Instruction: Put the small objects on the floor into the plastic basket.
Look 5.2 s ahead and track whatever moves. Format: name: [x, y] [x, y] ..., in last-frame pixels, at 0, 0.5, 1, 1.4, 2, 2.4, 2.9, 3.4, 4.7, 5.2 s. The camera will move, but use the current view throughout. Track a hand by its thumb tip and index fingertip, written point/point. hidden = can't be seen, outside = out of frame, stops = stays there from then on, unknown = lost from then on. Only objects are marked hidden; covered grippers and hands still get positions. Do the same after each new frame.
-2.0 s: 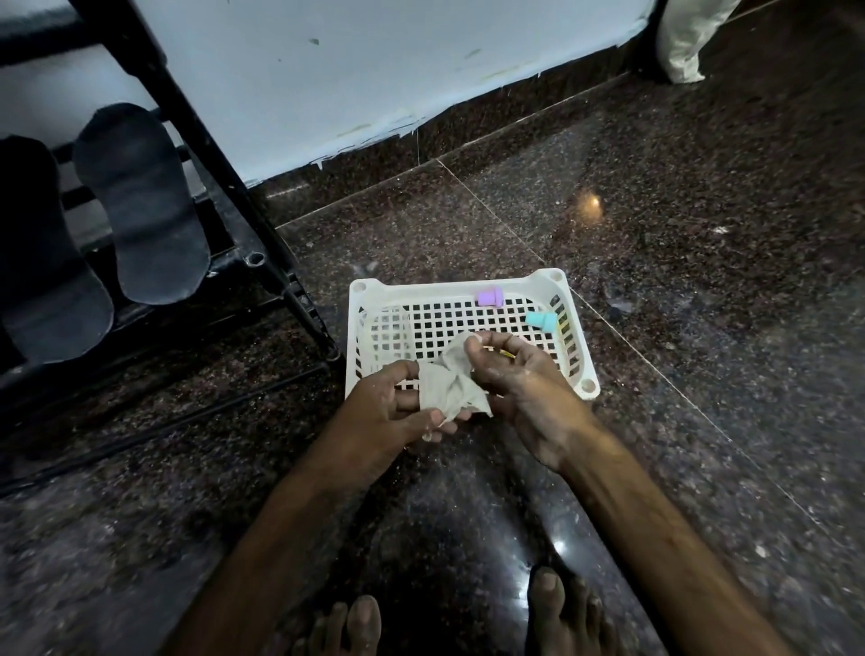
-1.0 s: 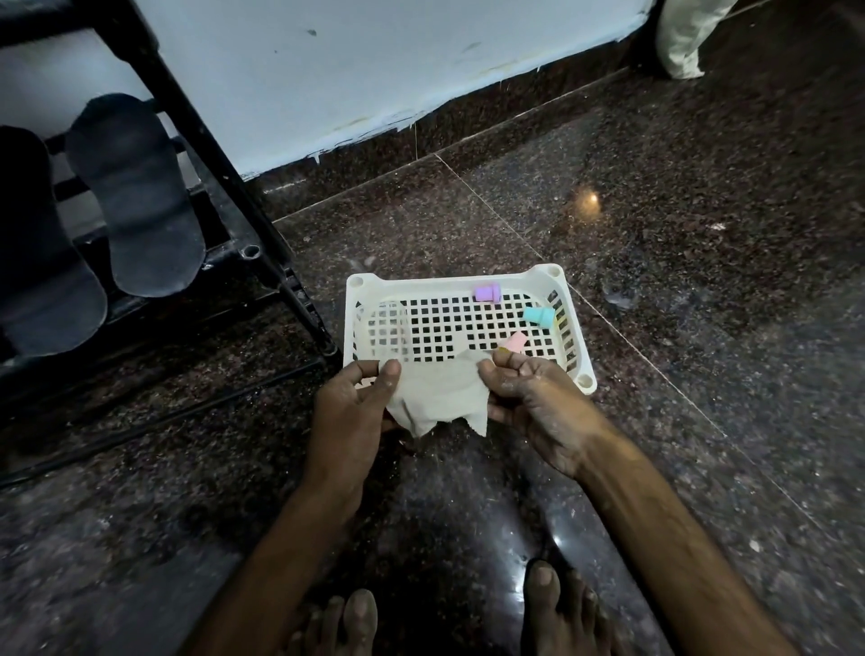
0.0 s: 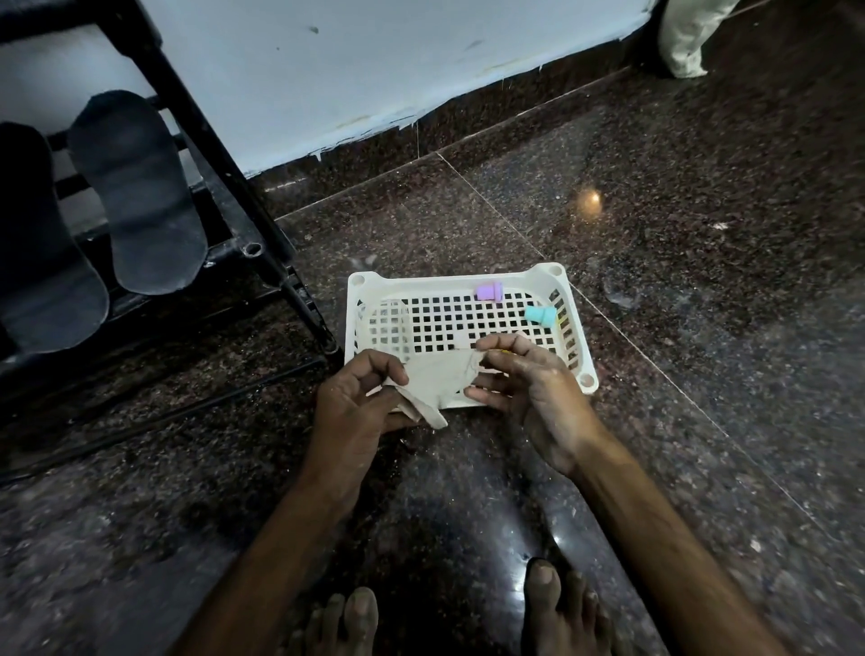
white cloth wipe: [437, 380] [462, 405] [475, 396] [463, 385] [456, 383] [437, 400] [397, 354] [384, 344] hidden [393, 381]
white plastic basket: [466, 335] [466, 335] [466, 335] [466, 335] [466, 335] [466, 335] [466, 335] [466, 335] [466, 338] [501, 415]
left hand: [404, 393]/[402, 388] [424, 367]/[421, 365] [470, 424]/[464, 416] [476, 409]/[456, 353] [451, 387]/[440, 368] [442, 400]/[435, 355] [383, 326]/[375, 322] [400, 303]/[397, 288] [443, 377]/[423, 333] [442, 439]/[444, 388]
right hand: [485, 356]/[476, 348] [455, 363]/[460, 331] [475, 314]/[479, 318] [496, 367]/[482, 364] [459, 399]/[462, 369] [452, 396]/[454, 382] [421, 358]/[418, 350] [400, 372]/[391, 332] [472, 394]/[478, 393] [503, 481]/[505, 485]

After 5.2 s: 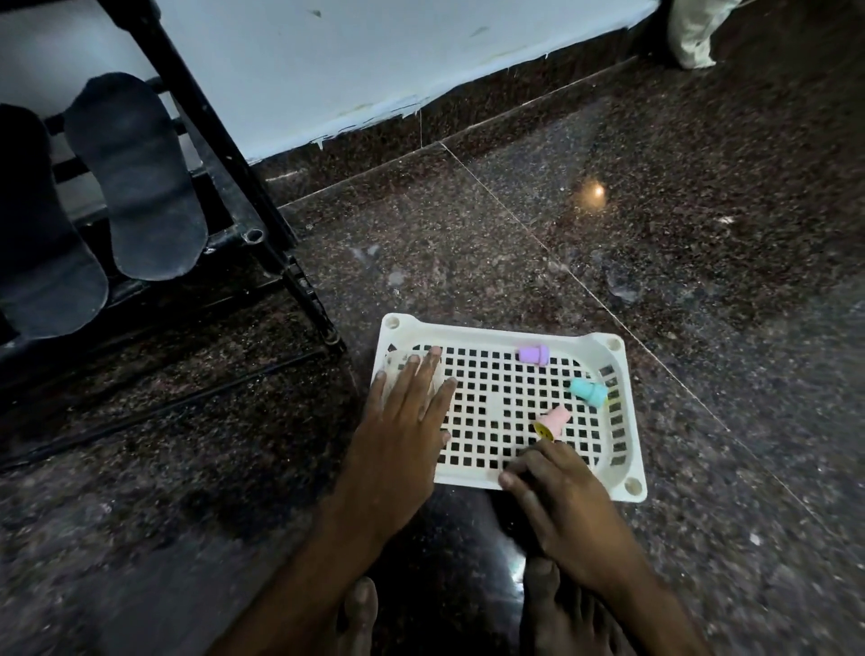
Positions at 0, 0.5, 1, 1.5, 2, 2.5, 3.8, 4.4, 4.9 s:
white cloth wipe: [395, 372] [406, 379] [417, 385] [417, 385] hidden hidden hidden hidden hidden
purple toy stamp: [534, 356] [534, 356] [534, 356] [533, 359] [548, 371] [555, 385] [477, 345] stops
teal toy stamp: [588, 391] [588, 391] [578, 399] hidden hidden hidden hidden [540, 364] [524, 379]
pink toy stamp: [551, 422] [562, 416] [563, 424] [481, 433] [492, 346] [475, 342] [465, 366] stops
left hand: [443, 430]/[446, 380] [467, 429]/[474, 366] [566, 433]/[550, 406] [493, 439]/[483, 425] [490, 348]/[493, 329] [473, 342]/[471, 321] [465, 360]/[453, 335] [466, 358]/[456, 327] [468, 359]/[455, 339]
right hand: [505, 474]/[506, 477] [551, 433]/[552, 400] [575, 422]/[572, 379] [534, 362]/[535, 338] [548, 370]/[561, 353] [556, 380]/[564, 366] [480, 351]/[480, 330] [523, 373]/[517, 341] [508, 388]/[524, 362]

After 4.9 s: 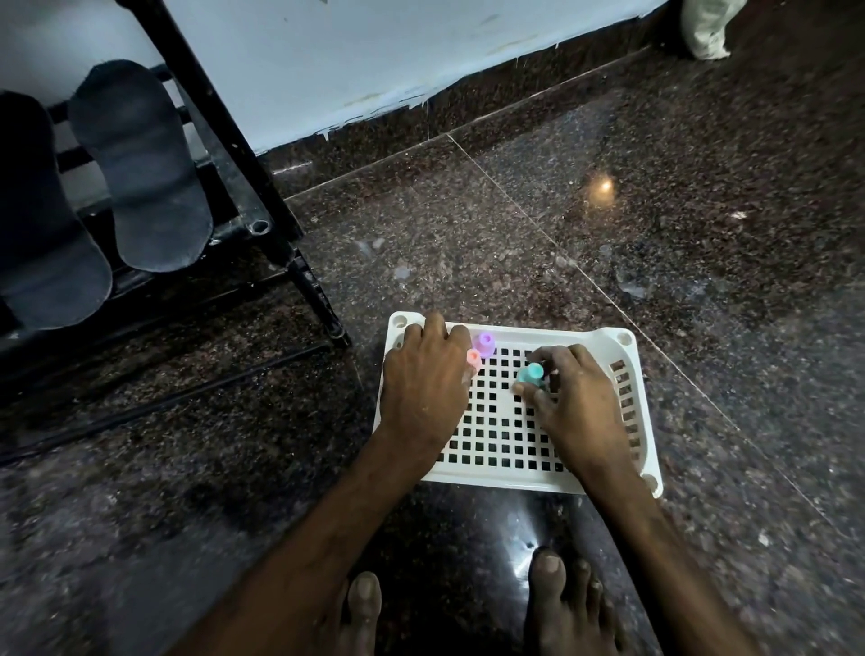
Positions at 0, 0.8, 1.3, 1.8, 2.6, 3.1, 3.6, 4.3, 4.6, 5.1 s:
white cloth wipe: hidden hidden [437, 382] [435, 366] [430, 369] [427, 371] [420, 328] [360, 252] [335, 234] [313, 196]
white plastic basket: [512, 404] [512, 404] [512, 404] [512, 404] [512, 404] [507, 400] [496, 347] [427, 245] [396, 216] [372, 177]
purple toy stamp: [484, 344] [484, 344] [484, 344] [484, 344] [484, 344] [481, 339] [466, 294] [386, 212] [355, 189] [329, 154]
teal toy stamp: [531, 375] [496, 362] [495, 361] [495, 361] [495, 361] [493, 359] [480, 313] [405, 222] [373, 199] [349, 164]
pink toy stamp: [473, 360] [474, 362] [469, 362] [469, 362] [469, 362] [469, 360] [457, 314] [387, 229] [356, 206] [332, 170]
clear plastic box: hidden hidden [439, 374] [435, 363] [436, 356] [429, 368] [421, 326] [361, 251] [335, 232] [313, 194]
left hand: [474, 355]/[461, 334] [476, 360]/[462, 337] [466, 403]/[436, 358] [456, 398]/[442, 384] [450, 401]/[440, 388] [459, 499]/[474, 474] [459, 439]/[467, 409] [429, 363]/[411, 306] [407, 339]/[388, 286] [378, 279]/[364, 231]
right hand: [515, 384]/[531, 358] [493, 374]/[500, 347] [481, 380]/[504, 331] [478, 377]/[499, 328] [491, 374]/[502, 338] [502, 467]/[502, 459] [508, 421]/[496, 401] [464, 326]/[456, 285] [435, 297]/[428, 242] [406, 259]/[401, 208]

